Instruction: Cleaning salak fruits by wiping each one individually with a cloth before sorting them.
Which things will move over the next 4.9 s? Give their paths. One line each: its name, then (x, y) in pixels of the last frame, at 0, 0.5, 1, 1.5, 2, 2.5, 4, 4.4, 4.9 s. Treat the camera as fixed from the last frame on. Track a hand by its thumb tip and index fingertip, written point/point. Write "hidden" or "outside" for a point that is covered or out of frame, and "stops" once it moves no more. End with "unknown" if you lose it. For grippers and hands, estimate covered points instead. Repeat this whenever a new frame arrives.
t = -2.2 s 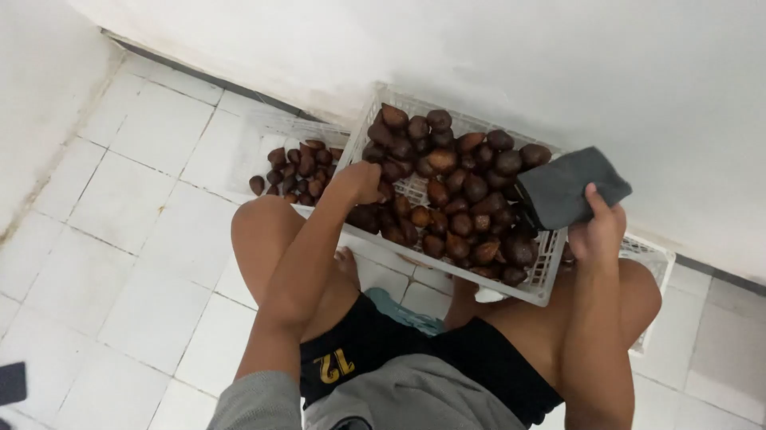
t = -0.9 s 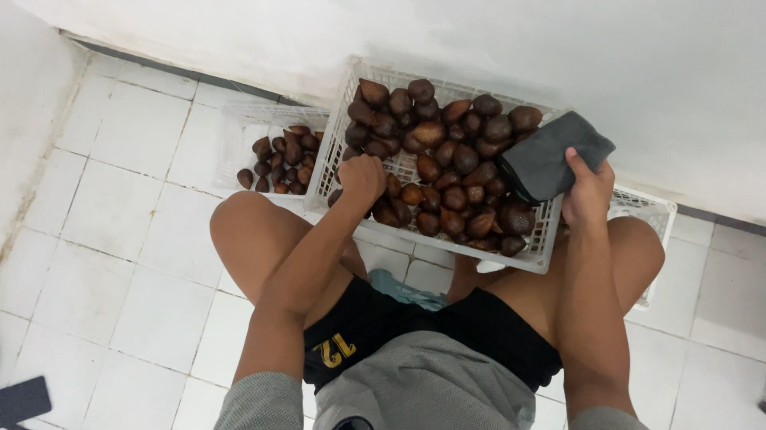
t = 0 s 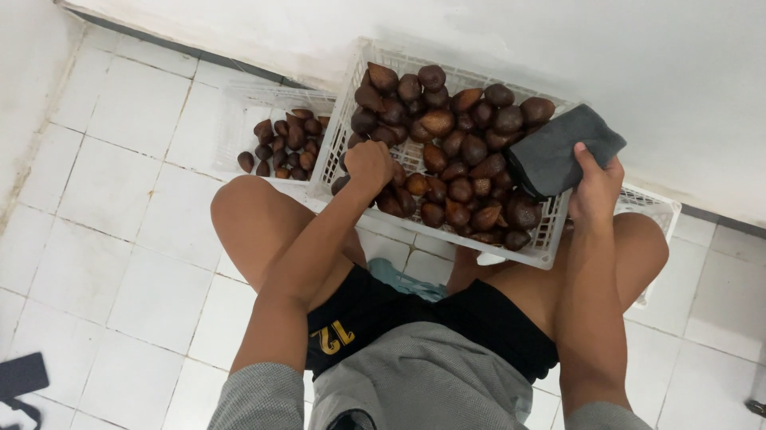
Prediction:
gray cloth: (563, 152) (564, 152) (563, 154) (545, 144) (472, 178) (501, 155) (478, 161) (455, 175) (442, 168)
pointed brown salak fruit: hidden hidden (406, 139) (433, 139) (453, 175) (424, 163) (432, 170) (440, 187) (421, 182)
left hand: (377, 153)/(375, 169) (384, 159)/(376, 170) (407, 143)/(389, 145) (431, 153)/(431, 137) (452, 189)/(444, 165) (427, 170)/(428, 158) (431, 172)/(428, 163) (447, 194)/(444, 182) (436, 184)/(430, 176)
right hand: (581, 146)/(590, 136) (581, 147)/(591, 138) (583, 148)/(594, 139) (556, 157)/(573, 147) (518, 165)/(475, 159) (559, 156)/(526, 139) (485, 170)/(486, 146) (462, 165)/(455, 156) (438, 184)/(436, 159)

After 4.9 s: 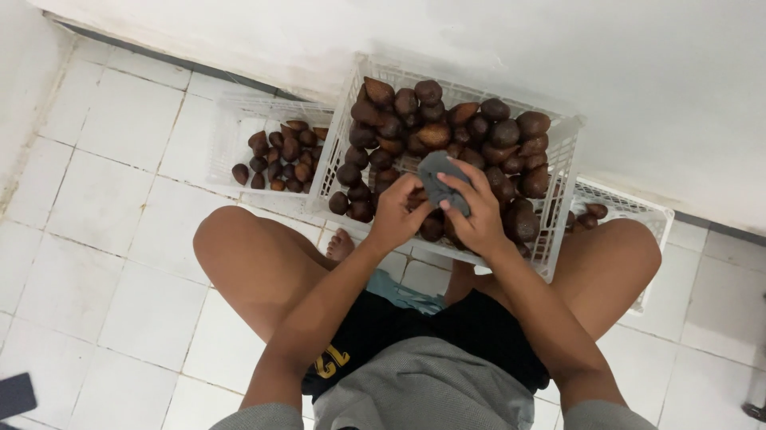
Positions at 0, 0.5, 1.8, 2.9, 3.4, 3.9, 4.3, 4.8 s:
gray cloth: (444, 182) (473, 176) (459, 181) (478, 175) (471, 183) (464, 186) stops
pointed brown salak fruit: (423, 195) (439, 186) (430, 181) (439, 185) (436, 182) (429, 186) (427, 187) (429, 193)
left hand: (437, 197)/(432, 188) (439, 194)/(430, 182) (428, 188)/(421, 176) (433, 195)/(427, 177) (433, 194)/(437, 165) (428, 188)/(426, 171) (423, 188)/(425, 170) (421, 188)/(431, 175)
right hand: (440, 198)/(438, 172) (496, 168)/(483, 156) (457, 183)/(452, 179) (500, 173)/(492, 176) (485, 185)/(481, 188) (473, 189)/(472, 188) (464, 193)/(464, 191) (455, 184)/(464, 191)

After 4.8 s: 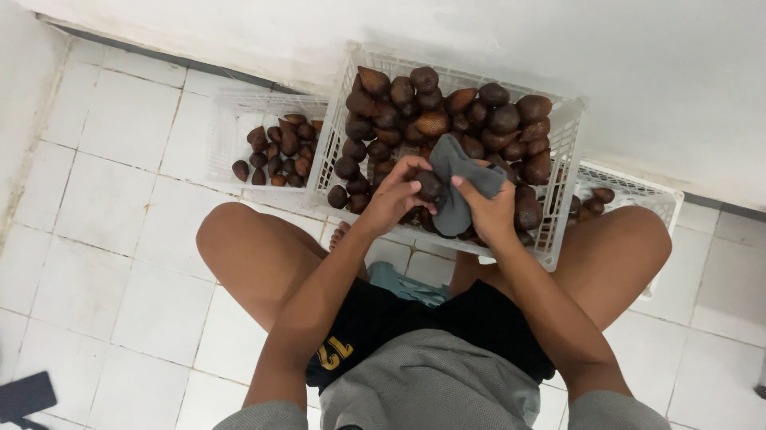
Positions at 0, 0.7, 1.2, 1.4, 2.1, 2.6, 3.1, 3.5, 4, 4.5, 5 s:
gray cloth: (458, 182) (458, 183) (434, 169) (454, 164) (474, 160) (475, 159) (434, 174) (498, 154) (463, 186) stops
pointed brown salak fruit: (425, 184) (420, 178) (417, 184) (422, 172) (433, 170) (434, 176) (428, 170) (424, 165) (434, 175) (438, 175) (440, 176)
left hand: (417, 179)/(427, 165) (408, 164)/(428, 160) (406, 158)/(418, 154) (412, 159)/(425, 156) (440, 182)/(438, 156) (445, 189)/(441, 156) (422, 198)/(430, 186) (432, 174)/(420, 163) (440, 188)/(433, 165) (444, 189)/(438, 160) (442, 183)/(438, 160)
right hand: (451, 174)/(461, 181) (453, 171)/(463, 188) (430, 187)/(429, 156) (466, 156)/(455, 153) (486, 152)/(480, 160) (495, 151)/(487, 156) (460, 227)/(427, 176) (529, 146)/(524, 148) (476, 164)/(472, 172) (462, 177)/(468, 176) (460, 175)/(465, 173)

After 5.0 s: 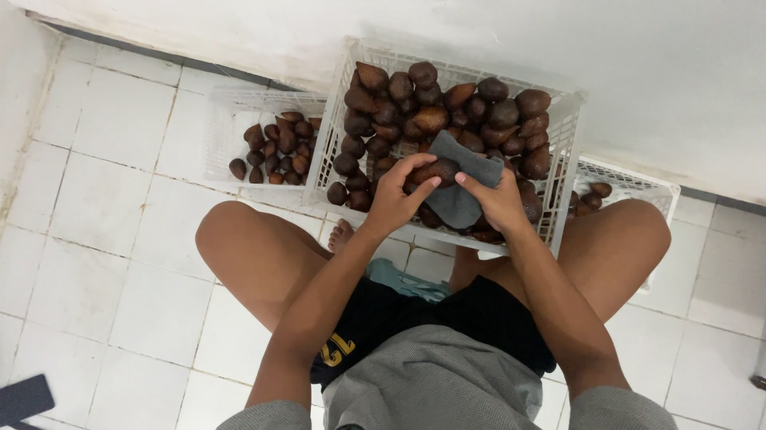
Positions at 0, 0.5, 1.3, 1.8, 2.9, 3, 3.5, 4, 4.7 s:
left hand: (438, 179)/(434, 156) (430, 174)/(433, 157) (429, 170)/(432, 159) (426, 170)/(432, 162) (439, 176)/(437, 169) stops

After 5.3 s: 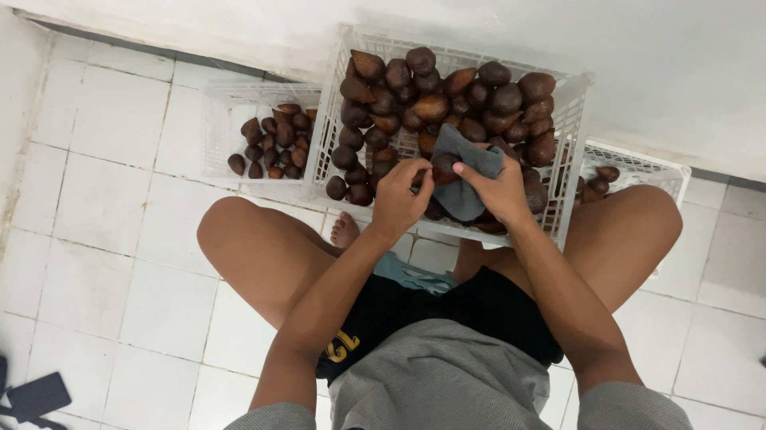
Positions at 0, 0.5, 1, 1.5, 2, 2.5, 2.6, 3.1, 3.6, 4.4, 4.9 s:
gray cloth: (464, 171) (468, 167) (486, 168) (472, 180) (466, 185) (473, 177) (468, 178) (465, 179) (473, 175) (465, 167) (468, 169)
pointed brown salak fruit: (442, 168) (441, 172) (439, 172) (431, 170) (425, 165) (430, 166) (430, 166) (424, 156) stops
left hand: (429, 171)/(431, 165) (448, 185)/(444, 153) (443, 183)/(438, 157) (431, 177)/(436, 156) (427, 171)/(427, 155) (439, 175)/(431, 150) (440, 175)/(430, 151) (433, 170)/(418, 141) (436, 174)/(424, 143) (429, 175)/(424, 140) (424, 175)/(418, 137)
right hand: (453, 166)/(467, 149) (461, 165)/(472, 152) (481, 155)/(492, 143) (468, 170)/(471, 157) (464, 185)/(451, 161) (471, 163)/(469, 151) (467, 165)/(459, 154) (467, 165)/(456, 153) (475, 166)/(476, 148) (471, 162)/(458, 143) (465, 162)/(464, 142)

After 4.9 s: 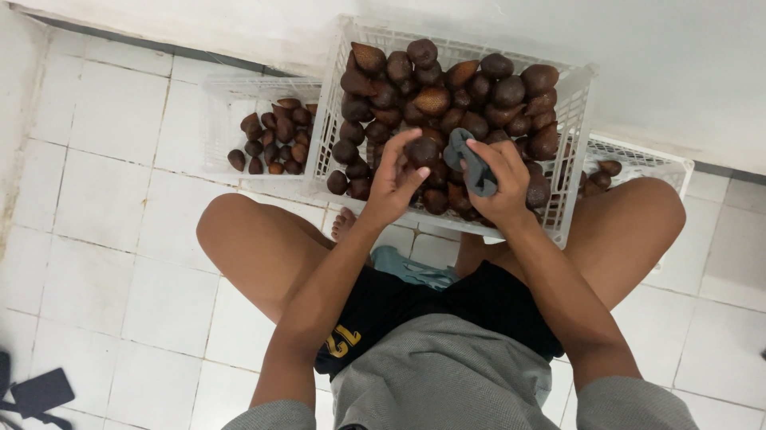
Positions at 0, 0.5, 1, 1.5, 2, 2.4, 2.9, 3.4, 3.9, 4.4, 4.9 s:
gray cloth: (469, 162) (468, 162) (475, 149) (469, 168) (467, 172) (507, 136) (454, 174) (501, 131) (456, 146) (497, 137) (434, 161)
pointed brown salak fruit: (421, 150) (423, 157) (425, 145) (446, 169) (444, 167) (429, 139) (423, 144) (427, 141) (436, 165) (427, 137) hidden
left hand: (424, 169)/(418, 130) (425, 167)/(435, 149) (428, 163)/(421, 128) (444, 181)/(440, 153) (445, 176)/(436, 154) (425, 147)/(415, 130) (436, 161)/(413, 146) (423, 148)/(420, 134) (443, 177)/(438, 152) (418, 149)/(419, 136) (413, 155)/(421, 136)
right hand: (466, 155)/(466, 135) (465, 155)/(466, 136) (476, 148)/(491, 121) (489, 143)/(475, 139) (454, 172)/(461, 152) (515, 123)/(523, 122) (467, 165)/(455, 155) (511, 153)/(528, 125) (466, 168)/(450, 133) (504, 148)/(515, 124) (453, 215)/(428, 163)

